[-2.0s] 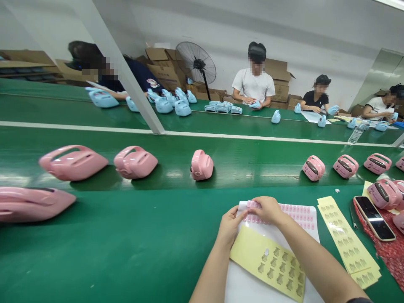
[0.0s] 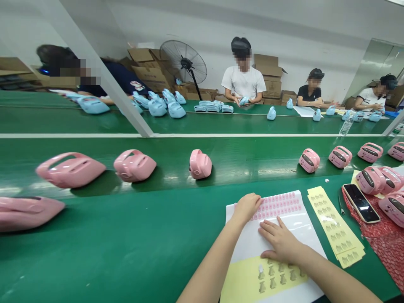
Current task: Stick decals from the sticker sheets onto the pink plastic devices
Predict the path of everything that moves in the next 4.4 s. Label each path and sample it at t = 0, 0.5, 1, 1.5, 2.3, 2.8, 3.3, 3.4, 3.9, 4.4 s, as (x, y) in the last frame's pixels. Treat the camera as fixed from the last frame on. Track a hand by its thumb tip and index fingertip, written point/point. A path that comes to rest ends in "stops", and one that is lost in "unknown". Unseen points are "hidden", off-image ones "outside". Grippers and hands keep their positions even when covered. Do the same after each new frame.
white sheet of pink stickers: (273, 242) (274, 241) (275, 238) (263, 243) (261, 243) (268, 250) (263, 258) stops
yellow sticker sheet: (265, 278) (265, 278) (265, 278) (265, 278) (265, 278) (257, 267) (252, 268) (251, 268) (268, 248) (282, 232)
pink plastic device with handle: (200, 165) (200, 165) (200, 165) (200, 165) (200, 165) (200, 165) (200, 165) (200, 165) (210, 169) (244, 224)
left hand: (262, 199)/(263, 204) (259, 193)/(258, 193) unknown
right hand: (259, 259)/(255, 231) (257, 242)/(253, 222) (259, 234)/(253, 217) (267, 218)/(266, 201) (275, 210)/(279, 195) (274, 279)/(269, 244) (274, 275)/(270, 250) (275, 275)/(271, 250) (285, 261)/(281, 248) (269, 224)/(270, 204)

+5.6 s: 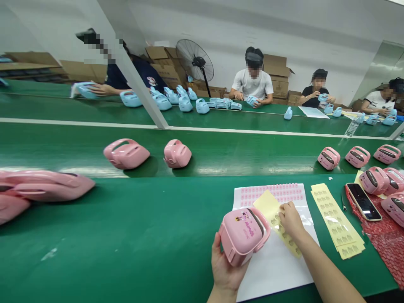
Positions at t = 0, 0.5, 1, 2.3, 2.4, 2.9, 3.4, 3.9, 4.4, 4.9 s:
pink plastic device with handle: (243, 235) (245, 226) (257, 219) (256, 219) (255, 220) (243, 223) (242, 225) (250, 221) (250, 224) (253, 227)
left hand: (220, 230)/(233, 216) (228, 217)/(237, 205) (250, 209)/(242, 198) (251, 209)/(243, 199) (247, 209)/(241, 201) (230, 220)/(231, 206) (223, 226)/(240, 208) (233, 221)/(251, 205) (234, 222)/(252, 206) (241, 225)/(251, 209)
right hand: (282, 212)/(277, 213) (281, 216)/(283, 218) (267, 218)/(273, 218) (266, 218)/(265, 222) (266, 223)/(263, 228) (278, 217)/(277, 216) (296, 184)/(293, 186) (260, 217)/(261, 223) (262, 218)/(262, 223) (295, 183)/(294, 178)

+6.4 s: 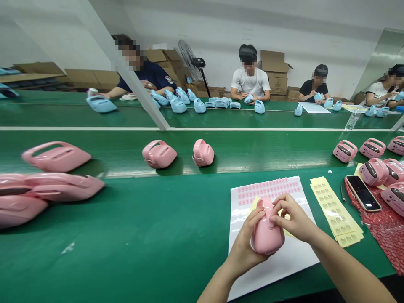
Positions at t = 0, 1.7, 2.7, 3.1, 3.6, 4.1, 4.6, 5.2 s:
pink plastic device with handle: (266, 229) hidden (295, 148) stops
pink plastic device with handle: (203, 153) (202, 149) (260, 210) (238, 227) (238, 221) (253, 217) stops
left hand: (271, 251)/(265, 215) (204, 160)/(202, 157) (237, 237)/(242, 226) (220, 234)/(230, 216) (220, 221)/(229, 205) (244, 209)/(243, 202) (245, 208)/(243, 206) (243, 207)/(243, 206)

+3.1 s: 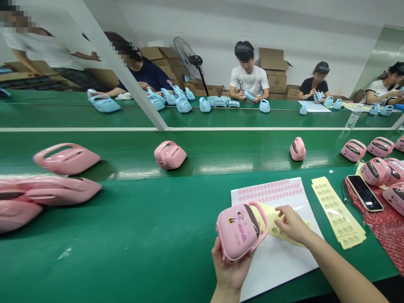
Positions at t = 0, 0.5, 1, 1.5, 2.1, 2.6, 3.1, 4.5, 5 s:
pink plastic device with handle: (241, 231) (240, 225) (255, 221) (255, 221) (254, 221) (247, 220) (241, 222) (253, 217) (244, 223)
left hand: (222, 236)/(231, 218) (221, 223)/(230, 207) (245, 211)/(244, 203) (247, 210)/(244, 207) (244, 209)/(244, 207) (245, 216)/(240, 203) (226, 224)/(233, 205) (238, 221)/(256, 201) (239, 231)/(238, 206)
right hand: (275, 220)/(272, 211) (278, 226)/(281, 227) (267, 216)/(272, 217) (264, 216)/(268, 217) (267, 214)/(267, 216) (288, 212)/(287, 215) (289, 182)/(285, 178) (263, 214)/(267, 210) (284, 181)/(283, 183)

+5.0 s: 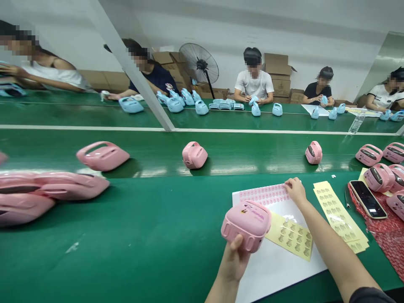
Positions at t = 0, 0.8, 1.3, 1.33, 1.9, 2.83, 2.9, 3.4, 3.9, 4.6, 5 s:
pink plastic device with handle: (246, 225) (269, 233) (270, 233) (270, 233) (272, 237) (254, 227) stops
left hand: (240, 232)/(240, 208) (271, 254)/(269, 216) (271, 253)/(269, 216) (271, 253)/(269, 216) (272, 259)/(271, 219) (254, 226)/(250, 215) (255, 227)/(249, 215) (256, 227)/(249, 215) (260, 227)/(247, 214) (255, 227)/(249, 217) (257, 226)/(248, 215)
right hand: (286, 184)/(285, 186) (271, 227)/(275, 230) (273, 226)/(275, 231) (273, 226)/(275, 230) (273, 220)/(272, 202) (277, 228)/(275, 231) stops

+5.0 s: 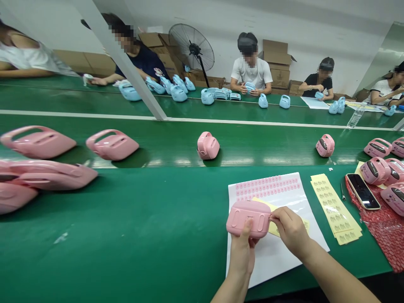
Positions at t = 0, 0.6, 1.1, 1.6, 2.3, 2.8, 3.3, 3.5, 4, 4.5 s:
pink plastic device with handle: (249, 219) (249, 219) (250, 220) (249, 220) (249, 219) (251, 219) (253, 223) (261, 223) (288, 218) (300, 154)
left hand: (253, 217)/(245, 207) (251, 217)/(247, 209) (253, 217)/(248, 209) (252, 217)/(244, 208) (253, 217)/(245, 207) (253, 217)/(245, 206) (252, 219)/(248, 205) (259, 217)/(255, 203) (280, 213)/(286, 202) (273, 215)/(271, 207)
right hand: (275, 217)/(269, 222) (274, 218)/(269, 223) (274, 216)/(270, 222) (273, 217)/(270, 223) (277, 217)/(273, 220) (279, 215)/(276, 219) (311, 209)/(308, 209) (312, 210)/(309, 210) (313, 207)/(303, 206) (311, 148)/(309, 151)

